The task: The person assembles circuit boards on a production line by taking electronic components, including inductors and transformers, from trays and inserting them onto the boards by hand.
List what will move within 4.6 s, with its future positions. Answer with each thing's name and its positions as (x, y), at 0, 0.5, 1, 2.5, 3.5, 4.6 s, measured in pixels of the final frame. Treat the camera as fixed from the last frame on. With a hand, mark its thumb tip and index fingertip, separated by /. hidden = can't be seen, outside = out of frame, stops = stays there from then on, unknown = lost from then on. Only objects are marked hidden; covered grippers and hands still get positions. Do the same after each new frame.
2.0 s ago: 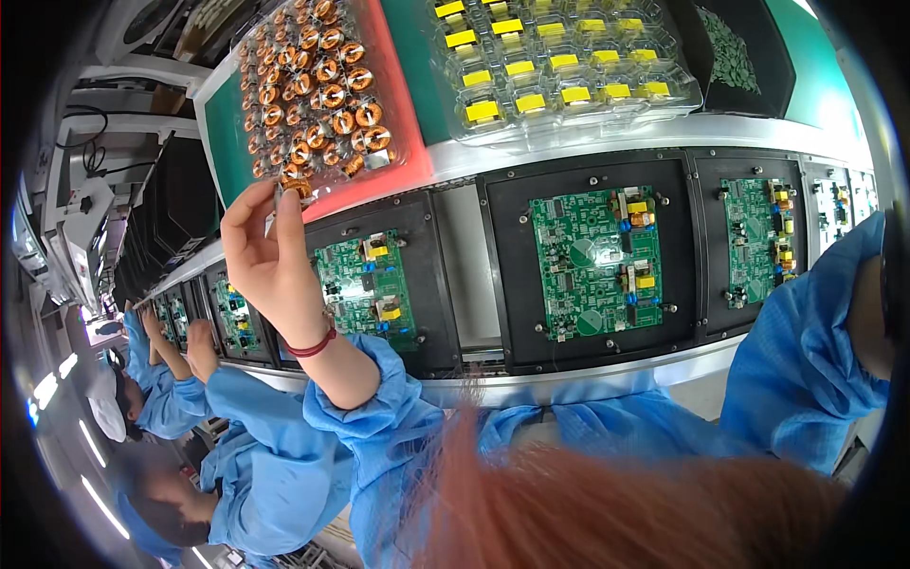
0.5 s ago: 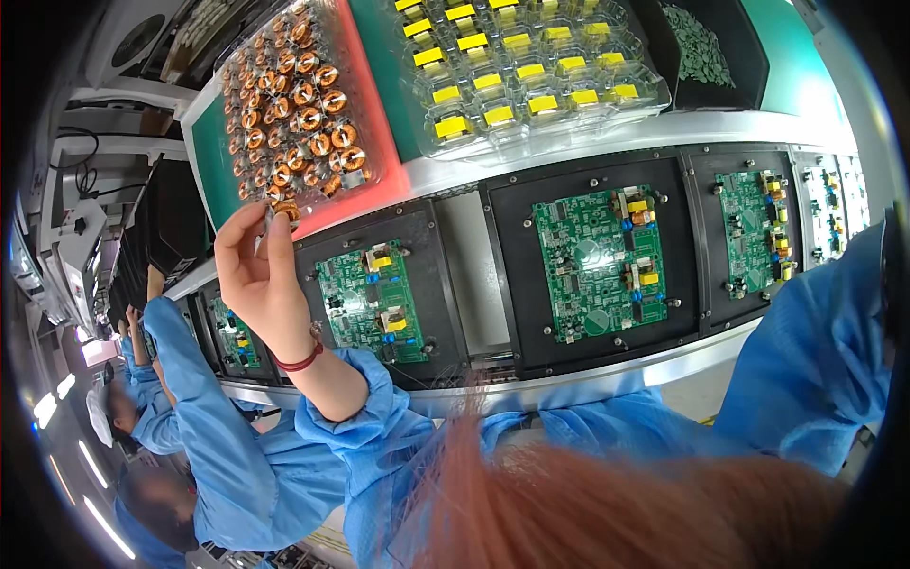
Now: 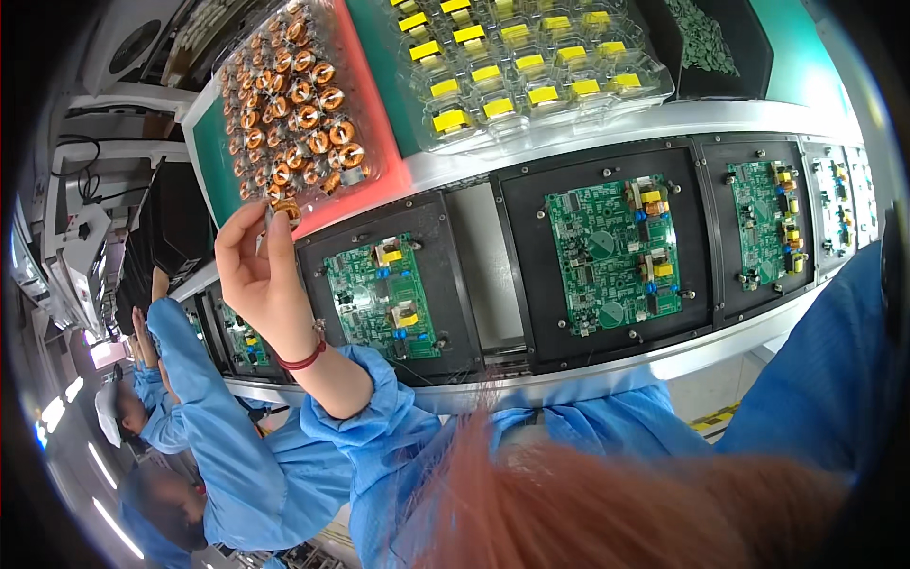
copper coil inductor: (284, 211) (282, 197) hidden (639, 284) (700, 261) (713, 263)
yellow-topped transformer: hidden hidden outside (684, 220) (736, 219) (736, 219)
left hand: (279, 220)/(254, 206) (288, 207)/(265, 190) (476, 252)/(473, 223) (639, 298)/(636, 278) (691, 269)/(693, 263) (711, 272)/(712, 262)
right hand: (705, 118)/(695, 97) (715, 79)/(699, 61) outside (681, 241)/(675, 212) (664, 54)/(664, 41) (689, 64)/(683, 54)

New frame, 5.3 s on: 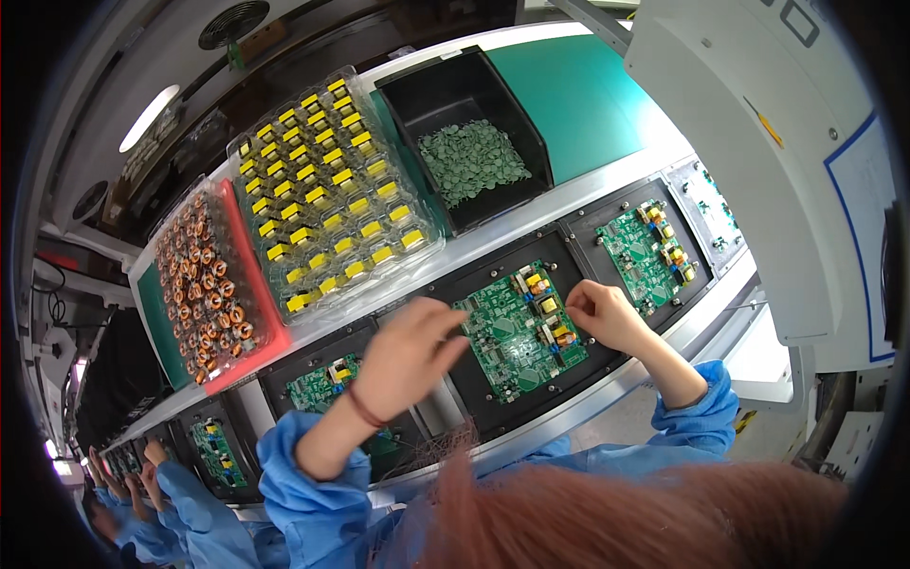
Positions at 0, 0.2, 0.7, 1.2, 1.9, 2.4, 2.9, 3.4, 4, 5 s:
yellow-topped transformer: hidden hidden hidden hidden (348, 188) (612, 342) (596, 335) (589, 338) hidden hidden
left hand: (464, 346)/(465, 317) (353, 327)/(349, 300) (238, 301)/(227, 285) (255, 293)/(237, 275) (249, 288)/(245, 272) (242, 290)/(239, 272) (241, 288)/(239, 277) (244, 291)/(246, 282) (249, 282)/(251, 269) (387, 363)/(387, 354)
right hand: (573, 314)/(573, 307) (579, 321)/(581, 316) (580, 315)/(584, 314) (418, 235)/(420, 226) (446, 144)/(424, 149) (624, 344)/(622, 320) (618, 342)/(608, 324) (624, 331)/(611, 314) (490, 168)/(479, 150) (473, 175)/(468, 165)

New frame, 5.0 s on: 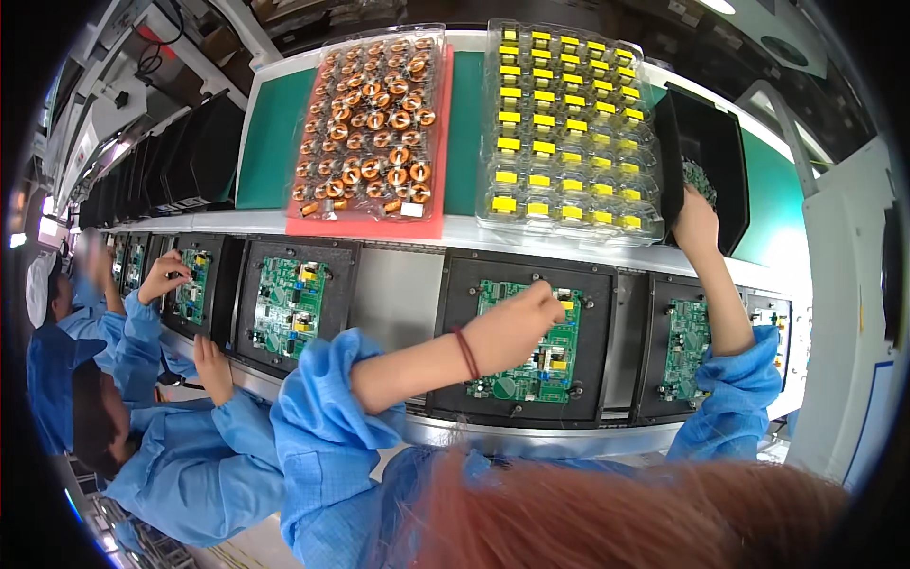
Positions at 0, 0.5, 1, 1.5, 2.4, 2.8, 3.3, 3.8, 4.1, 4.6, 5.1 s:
copper coil inductor: (556, 302) (592, 315) (587, 305) (620, 309) stops
small green disc component: hidden (684, 200) (693, 220) (607, 299) (610, 302) hidden hidden hidden hidden hidden hidden
yellow-topped transformer: hidden hidden hidden hidden hidden hidden (586, 128) (637, 331) (616, 335) (622, 333) (631, 336)
left hand: (550, 324)/(557, 316) (584, 322)/(592, 313) (583, 320)/(585, 314) (529, 225)/(546, 212) (385, 159)/(370, 144) (391, 168)/(386, 152) (405, 178)/(396, 156) (410, 219)/(411, 189) (410, 216)/(413, 186) (412, 215)/(412, 185) (427, 212)/(429, 188)
right hand: (677, 206)/(676, 196) (682, 206)/(685, 201) (691, 233)/(691, 224) (614, 312)/(613, 305) (616, 309)/(612, 297) (601, 169)/(606, 154) (587, 125)/(602, 134) (641, 344)/(640, 319) (618, 352)/(619, 328) (625, 349)/(623, 327) (644, 341)/(641, 326)

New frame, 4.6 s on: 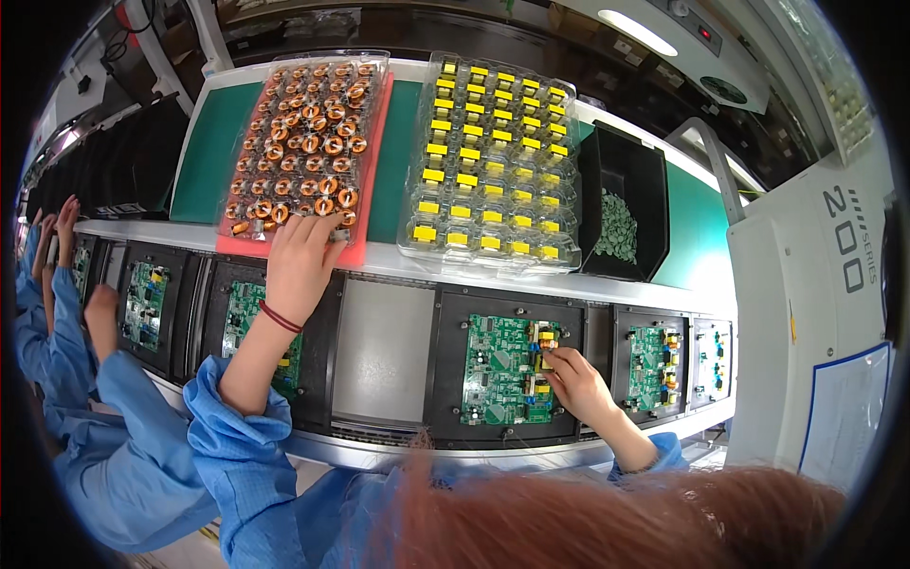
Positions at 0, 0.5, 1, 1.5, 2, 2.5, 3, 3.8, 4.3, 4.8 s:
yellow-topped transformer: (546, 361) (575, 365) stops
copper coil inductor: hidden hidden (326, 200) (329, 201) (307, 190) (417, 241) (535, 342) (599, 391) (635, 381) (635, 381)
small green disc component: hidden hidden hidden hidden (605, 249) (572, 380) (570, 383) (597, 375) (580, 396) (584, 396)
left hand: (336, 246)/(338, 216) (350, 244)/(354, 220) (335, 209)/(332, 203) (333, 215)/(320, 206) (300, 190)/(301, 179) (369, 239)/(375, 225) (493, 353)/(508, 335) (576, 403)/(577, 398) (571, 367)/(579, 344) (378, 246)/(385, 227)
right hand: (548, 377)/(546, 356) (568, 369)/(564, 354) (585, 243)/(591, 232) (590, 236)/(590, 235) (605, 253)/(608, 250) (573, 389)/(575, 383) (573, 392)/(574, 388) (598, 388)/(598, 377) (581, 413)/(582, 402) (586, 410)/(586, 401)

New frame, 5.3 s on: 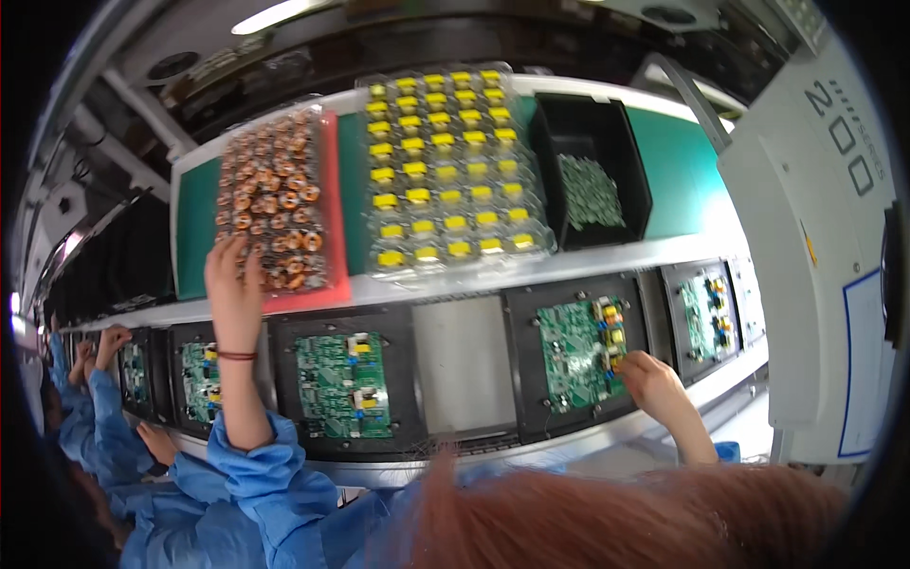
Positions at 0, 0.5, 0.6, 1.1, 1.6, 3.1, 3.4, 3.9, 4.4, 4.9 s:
yellow-topped transformer: hidden (452, 251) (419, 249) (441, 240) (468, 231) (651, 379) (657, 377) (663, 379) (665, 379) hidden
copper coil inductor: hidden hidden hidden hidden hidden hidden (267, 263) (296, 317) (385, 346) (428, 347)
left hand: (249, 261)/(240, 242) (293, 270)/(275, 247) (297, 272)/(279, 249) (316, 255)/(302, 231) (311, 258)/(297, 233) (283, 260)/(270, 251) (282, 258)/(269, 250) (320, 328)/(317, 304) (396, 358)/(400, 341) (428, 357)/(427, 348)
right hand: (624, 380)/(615, 366) (443, 265)/(448, 256) (405, 259)/(428, 252) (389, 248)/(417, 244) (487, 224)/(471, 229) (659, 393)/(654, 376) (663, 390)/(655, 376) (673, 389)/(664, 375) (674, 392)/(669, 377) (639, 330)/(635, 319)

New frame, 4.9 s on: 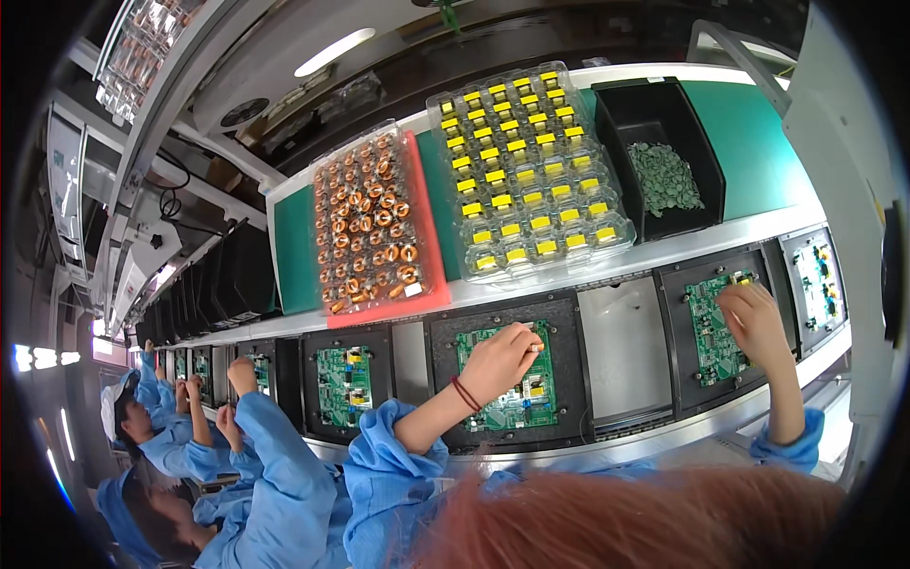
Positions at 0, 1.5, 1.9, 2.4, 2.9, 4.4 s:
copper coil inductor: (536, 343) (561, 340) (564, 335) (577, 330) stops
small green disc component: hidden hidden hidden (673, 180) (591, 316) hidden
yellow-topped transformer: hidden hidden hidden hidden (480, 196) (553, 303)
left hand: (536, 353)/(534, 344) (560, 345)/(553, 343) (562, 348)/(558, 340) (468, 247)/(486, 226) (471, 214)/(487, 208) (543, 314)/(550, 284)
right hand: (729, 309)/(725, 299) (653, 198)/(649, 191) (653, 188)/(651, 186) (673, 186)/(674, 180) (595, 325)/(593, 317) (644, 267)/(635, 252)

